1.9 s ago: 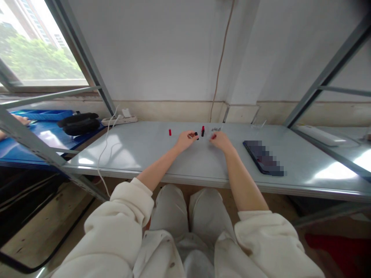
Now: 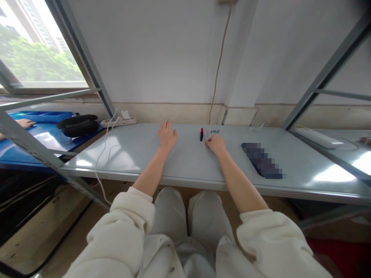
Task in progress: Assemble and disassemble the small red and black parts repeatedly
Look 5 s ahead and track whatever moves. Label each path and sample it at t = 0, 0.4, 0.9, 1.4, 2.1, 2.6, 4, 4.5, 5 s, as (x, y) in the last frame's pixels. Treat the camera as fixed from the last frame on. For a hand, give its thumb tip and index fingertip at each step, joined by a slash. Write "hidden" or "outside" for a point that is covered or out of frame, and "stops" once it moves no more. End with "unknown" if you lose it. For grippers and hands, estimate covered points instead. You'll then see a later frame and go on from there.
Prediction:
small red plastic part: hidden hidden (184, 134) (189, 136) (190, 136) (194, 139) (201, 143) (204, 137) (203, 134)
left hand: (174, 130)/(172, 121) (171, 134)/(171, 128) (183, 131)/(184, 132) (189, 135)/(191, 134) (190, 137)/(189, 136) (198, 142)/(196, 141) (200, 144)/(202, 142) (202, 136)/(202, 137) (203, 138)/(205, 132)
right hand: (207, 142)/(208, 142) (207, 143)/(211, 141) (196, 135)/(197, 140) (194, 136)/(195, 141) (194, 139)/(193, 138) (208, 144)/(208, 145) (210, 145)/(210, 144) (209, 146)/(208, 145) (205, 143)/(207, 142)

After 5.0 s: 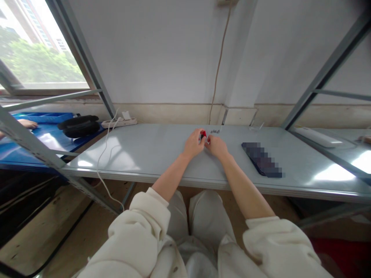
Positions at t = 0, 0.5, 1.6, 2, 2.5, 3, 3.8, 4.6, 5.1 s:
small red plastic part: (204, 134) (208, 134) (170, 132) (168, 136) stops
left hand: (204, 138)/(206, 133) (203, 138)/(209, 132) (171, 133)/(171, 134) (169, 139)/(168, 140) (172, 137)/(164, 132) (202, 142)/(203, 131) (197, 138)/(197, 137) (197, 136)/(197, 135) (201, 140)/(203, 133)

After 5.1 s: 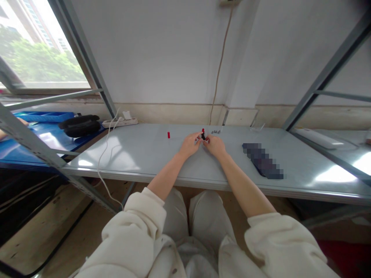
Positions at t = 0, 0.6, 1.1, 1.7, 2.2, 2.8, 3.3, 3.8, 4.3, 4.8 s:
small black plastic part: (203, 137) (200, 137) (195, 136) (175, 135) stops
left hand: (201, 140)/(204, 133) (197, 134)/(197, 133) (195, 133)/(195, 133) (175, 133)/(174, 132) (173, 133)/(172, 134) (172, 134)/(172, 134) (173, 135)/(172, 132) (198, 143)/(202, 135) (201, 140)/(203, 134) (197, 138)/(197, 137)
right hand: (204, 141)/(205, 141) (201, 141)/(202, 141) (200, 141)/(201, 139) (201, 142)/(200, 141) (202, 142)/(200, 142) (202, 142)/(200, 142) (203, 142)/(202, 142) (212, 142)/(212, 142) (210, 143)/(208, 143) (203, 144)/(203, 142)

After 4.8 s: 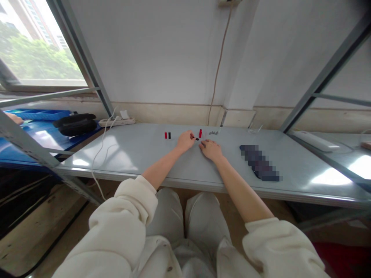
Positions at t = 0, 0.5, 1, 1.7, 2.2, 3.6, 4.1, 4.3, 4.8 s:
small black plastic part: (197, 139) (193, 139) (192, 137) (192, 136) (192, 137) (175, 133) (174, 135) (174, 135) (173, 138)
left hand: (195, 138)/(194, 138) (190, 140)/(188, 139) (189, 137)/(186, 138) (188, 137)/(186, 137) (190, 137)/(187, 138) (174, 131)/(176, 131) (174, 133)/(175, 133) (173, 133)/(175, 133) (176, 134)/(177, 130)
right hand: (200, 145)/(201, 143) (200, 145)/(200, 144) (205, 134)/(205, 135) (204, 133)/(206, 137) (204, 133)/(206, 136) (204, 135)/(204, 137) stops

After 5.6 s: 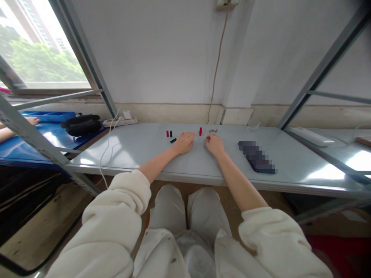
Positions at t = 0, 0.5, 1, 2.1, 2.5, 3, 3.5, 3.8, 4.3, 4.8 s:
small red plastic part: (201, 133) (201, 133) (198, 135) (192, 135) (192, 135) (192, 135) (195, 137) (193, 136) (194, 139) (195, 139)
left hand: (193, 141)/(196, 136) (200, 136)/(201, 127) (199, 134)/(199, 134) (189, 136)/(187, 136) (190, 137)/(189, 136) (189, 136)/(188, 136) (193, 138)/(191, 138) stops
right hand: (208, 140)/(206, 139) (205, 142)/(204, 140) (201, 140)/(202, 137) (198, 140)/(201, 136) (204, 131)/(204, 132) (204, 130)/(205, 134) (198, 134)/(199, 137) (195, 137)/(198, 138) (194, 143)/(195, 142) (196, 144)/(196, 143)

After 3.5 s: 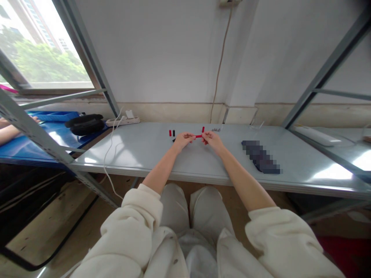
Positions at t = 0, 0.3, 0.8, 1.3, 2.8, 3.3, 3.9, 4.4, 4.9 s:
small red plastic part: (199, 136) (196, 136) (198, 139) (199, 139) (185, 132) stops
small red plastic part: (203, 129) (203, 129) (203, 129) (203, 129) (203, 129) (203, 129) (197, 131) (196, 138) (196, 131)
left hand: (196, 137)/(194, 137) (195, 134)/(193, 135) (197, 136)/(195, 136) (196, 135)/(194, 134) (180, 128)/(181, 130) (195, 140)/(195, 142) (194, 136)/(194, 128) (195, 138)/(196, 137) (193, 132)/(192, 131)
right hand: (201, 133)/(203, 136) (198, 137)/(201, 138) (197, 142)/(198, 142) (199, 143)/(199, 143) (191, 137)/(193, 137) (204, 135)/(209, 134) (198, 134)/(199, 134) (197, 140)/(197, 141) (200, 137)/(200, 137)

